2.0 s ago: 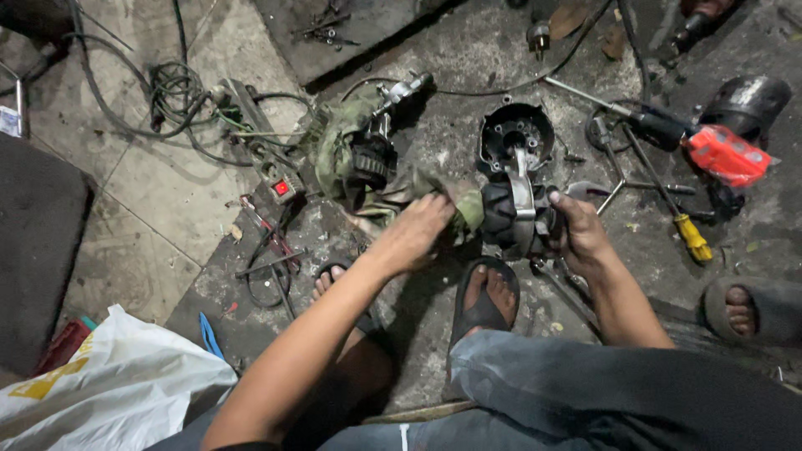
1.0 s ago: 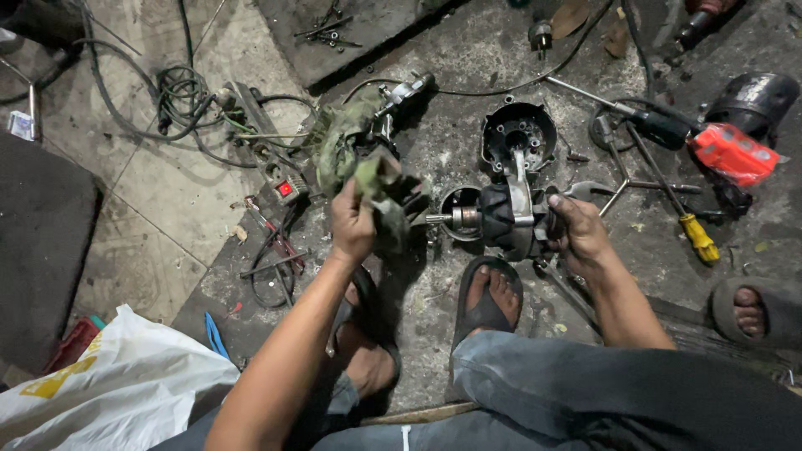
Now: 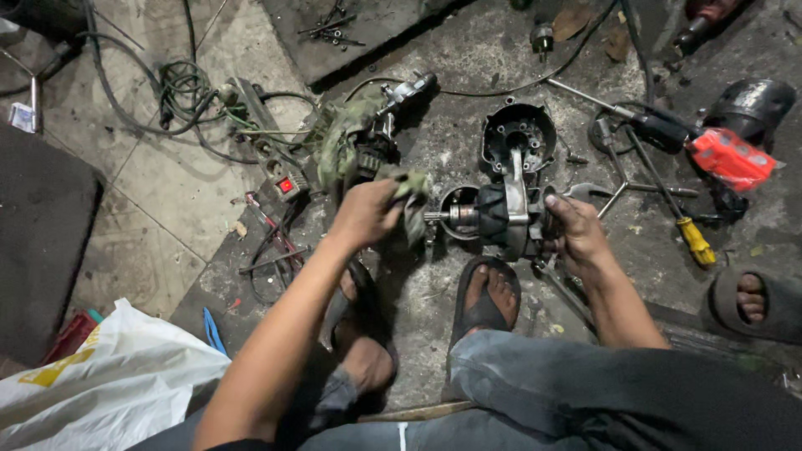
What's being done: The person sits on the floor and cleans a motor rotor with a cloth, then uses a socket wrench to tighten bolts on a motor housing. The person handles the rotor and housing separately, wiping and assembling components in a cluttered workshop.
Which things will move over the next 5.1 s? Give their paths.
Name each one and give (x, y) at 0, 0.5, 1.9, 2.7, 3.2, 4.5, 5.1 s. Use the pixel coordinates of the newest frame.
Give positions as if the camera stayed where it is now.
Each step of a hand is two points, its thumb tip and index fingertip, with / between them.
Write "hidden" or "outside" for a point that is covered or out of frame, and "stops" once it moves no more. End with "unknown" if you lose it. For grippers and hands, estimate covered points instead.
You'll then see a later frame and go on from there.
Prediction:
green camouflage cloth: (376, 173) (391, 198) (394, 200) (353, 195) (323, 199) stops
motor rotor with shaft and end housing: (506, 215) (509, 217) (508, 215) (510, 215) (517, 209) (497, 282) (509, 311)
left hand: (401, 208)/(396, 199) (450, 237)/(457, 202) (460, 231)/(452, 204) (358, 208)/(345, 206) (493, 252)/(470, 244) (441, 404)/(445, 256) (362, 392)/(409, 253)
right hand: (551, 197)/(548, 212) (554, 197)/(547, 214) (553, 196)/(548, 211) (558, 195)/(558, 212) (564, 197)/(552, 213) (594, 343)/(624, 221) (650, 256)/(629, 244)

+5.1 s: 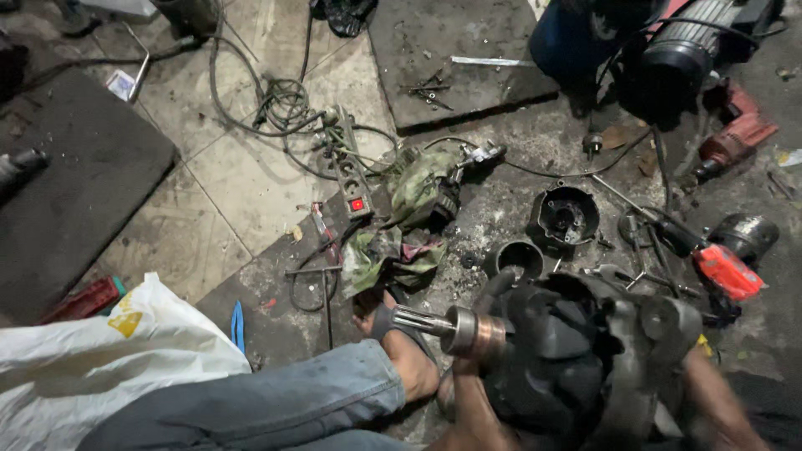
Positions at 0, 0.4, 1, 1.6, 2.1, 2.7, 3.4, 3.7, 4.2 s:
motor rotor with shaft and end housing: (570, 357) (573, 361) (572, 361) (573, 363) (574, 362) (559, 343) (528, 271) (534, 277) (532, 277)
left hand: (549, 371)/(553, 281) (556, 380)/(568, 294) (539, 373)/(564, 294) (536, 365)/(571, 294) (511, 351)/(553, 289) (479, 338)/(527, 288) (535, 319)/(504, 236) (535, 324)/(521, 243) (523, 325)/(516, 237)
right hand: (672, 339)/(650, 327) (648, 422)/(674, 337) (635, 433)/(678, 343) (626, 434)/(679, 359) (626, 425)/(679, 357) (614, 422)/(655, 342) (570, 263)/(553, 248) (569, 277)/(557, 259) (564, 276)/(562, 261)

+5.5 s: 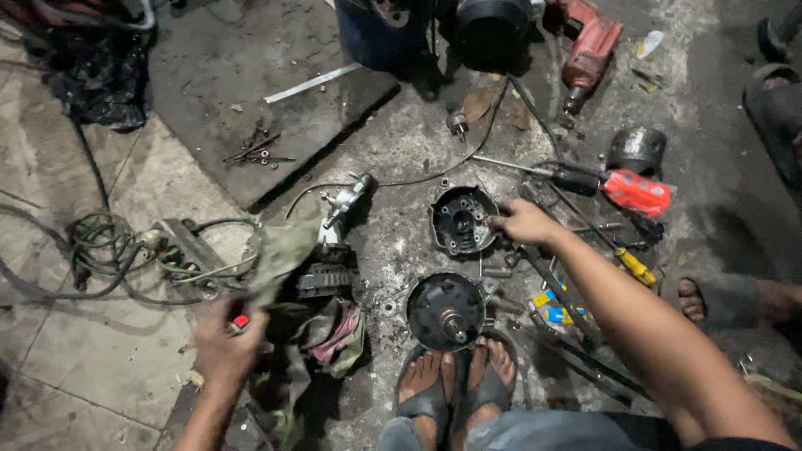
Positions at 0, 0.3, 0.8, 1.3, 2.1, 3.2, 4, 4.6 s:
green camouflage cloth: (286, 288) (224, 346) (216, 317) stops
black round housing cover: (465, 222) (494, 194) (520, 120) (674, 92) stops
ribbed motor stator: (327, 277) (327, 277) (327, 277) (320, 271) (469, 197) (500, 186) (489, 183) (489, 183)
silver metal bracket: (345, 200) (345, 200) (345, 200) (345, 200) (345, 200) (372, 192) (538, 151) (559, 151)
small dark ring: hidden hidden hidden hidden hidden hidden (346, 198) (280, 321)
left hand: (257, 310)/(244, 299) (144, 375)/(118, 379) (308, 305)/(289, 237) (303, 280)/(311, 255) (449, 210)/(464, 176) (370, 200)/(362, 202) (367, 190)/(369, 183) (301, 317)/(299, 309)
right hand: (484, 222)/(488, 224) (526, 183)/(526, 187) (532, 131)/(539, 138) (518, 185)/(522, 170) (483, 186)/(463, 181) (512, 174)/(553, 157) (528, 179)/(547, 132) (550, 170)/(586, 133)

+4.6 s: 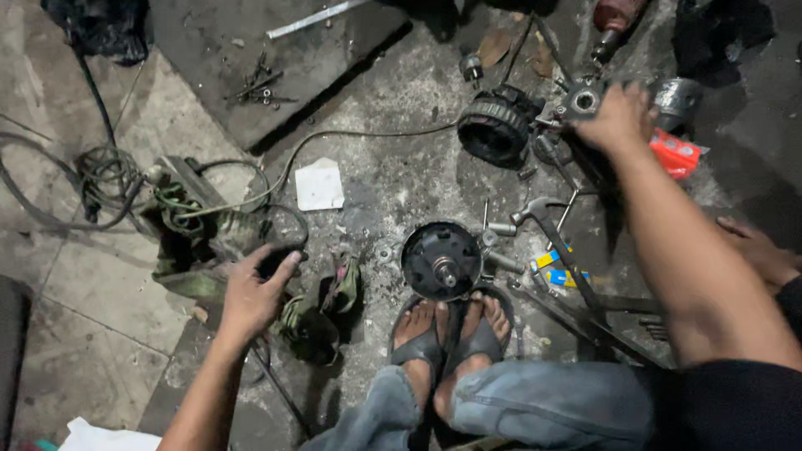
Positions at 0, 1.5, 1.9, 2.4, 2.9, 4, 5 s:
small dark ring: (276, 261) (374, 247) hidden hidden hidden hidden (375, 225)
left hand: (296, 258)/(295, 251) (442, 304)/(426, 251) (437, 291)/(431, 246) (436, 293)/(433, 252) (432, 296)/(425, 258) (438, 304)/(446, 255) (388, 256)/(389, 222)
right hand: (570, 124)/(614, 82) (626, 316)/(638, 276) (604, 316)/(614, 280) (542, 327)/(543, 285) (534, 325)/(536, 288) (532, 329)/(533, 289) (488, 255)/(478, 205)

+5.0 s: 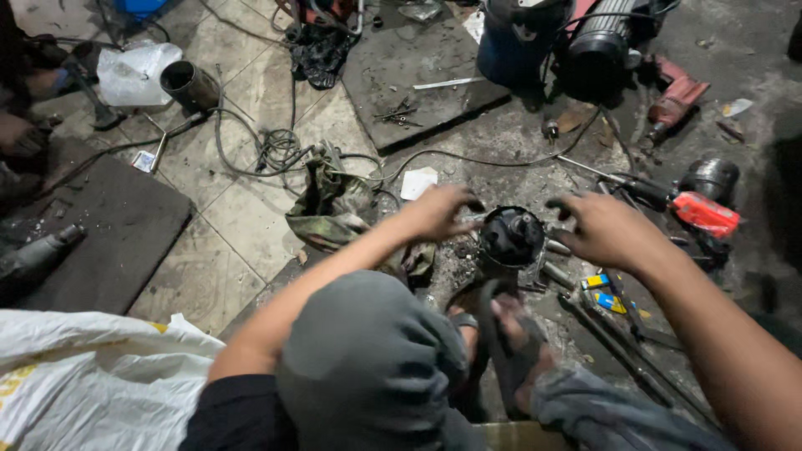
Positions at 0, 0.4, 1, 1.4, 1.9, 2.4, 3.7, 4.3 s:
motor rotor with shaft and end housing: (513, 236) (507, 235) (502, 237) (513, 241) (519, 244) (525, 246) (518, 246) (511, 244)
small dark ring: (471, 207) (407, 159) (473, 208) hidden hidden hidden hidden hidden
left hand: (477, 229)/(481, 209) (410, 192)/(408, 177) (478, 227)/(473, 204) (480, 239)/(473, 227) (500, 262)/(503, 232) (516, 264)/(517, 239) (506, 258)/(503, 227) (499, 259)/(501, 230)
right hand: (558, 239)/(554, 203) (534, 230)/(525, 213) (530, 238)/(513, 204) (547, 252)/(567, 228) (530, 271)/(534, 249) (547, 268)/(550, 253) (526, 267)/(533, 247) (519, 270)/(527, 253)

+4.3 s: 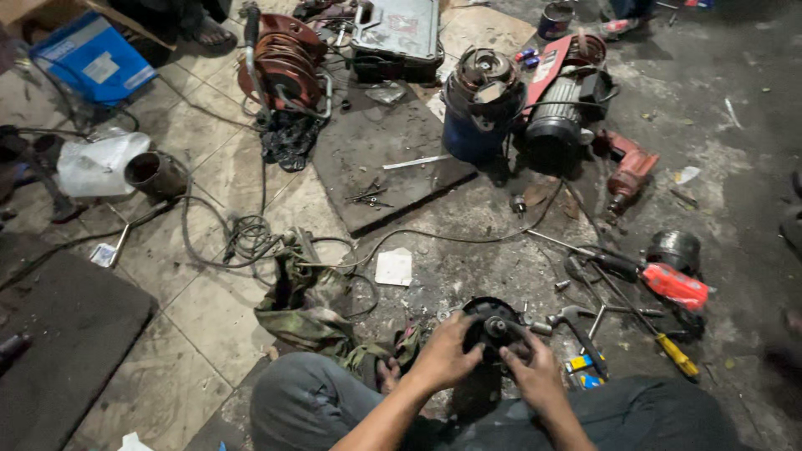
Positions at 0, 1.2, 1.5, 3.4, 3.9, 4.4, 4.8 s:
small dark ring: hidden hidden hidden (391, 264) (380, 252) (384, 257) (381, 261)
left hand: (480, 350)/(480, 317) (482, 338)/(485, 325) (487, 338)/(488, 336) (405, 268)/(395, 258) (392, 251)/(376, 241) (395, 257)/(390, 253) (393, 263)/(387, 262)
right hand: (502, 352)/(509, 331) (523, 335)/(511, 324) (527, 330)/(521, 311) unknown

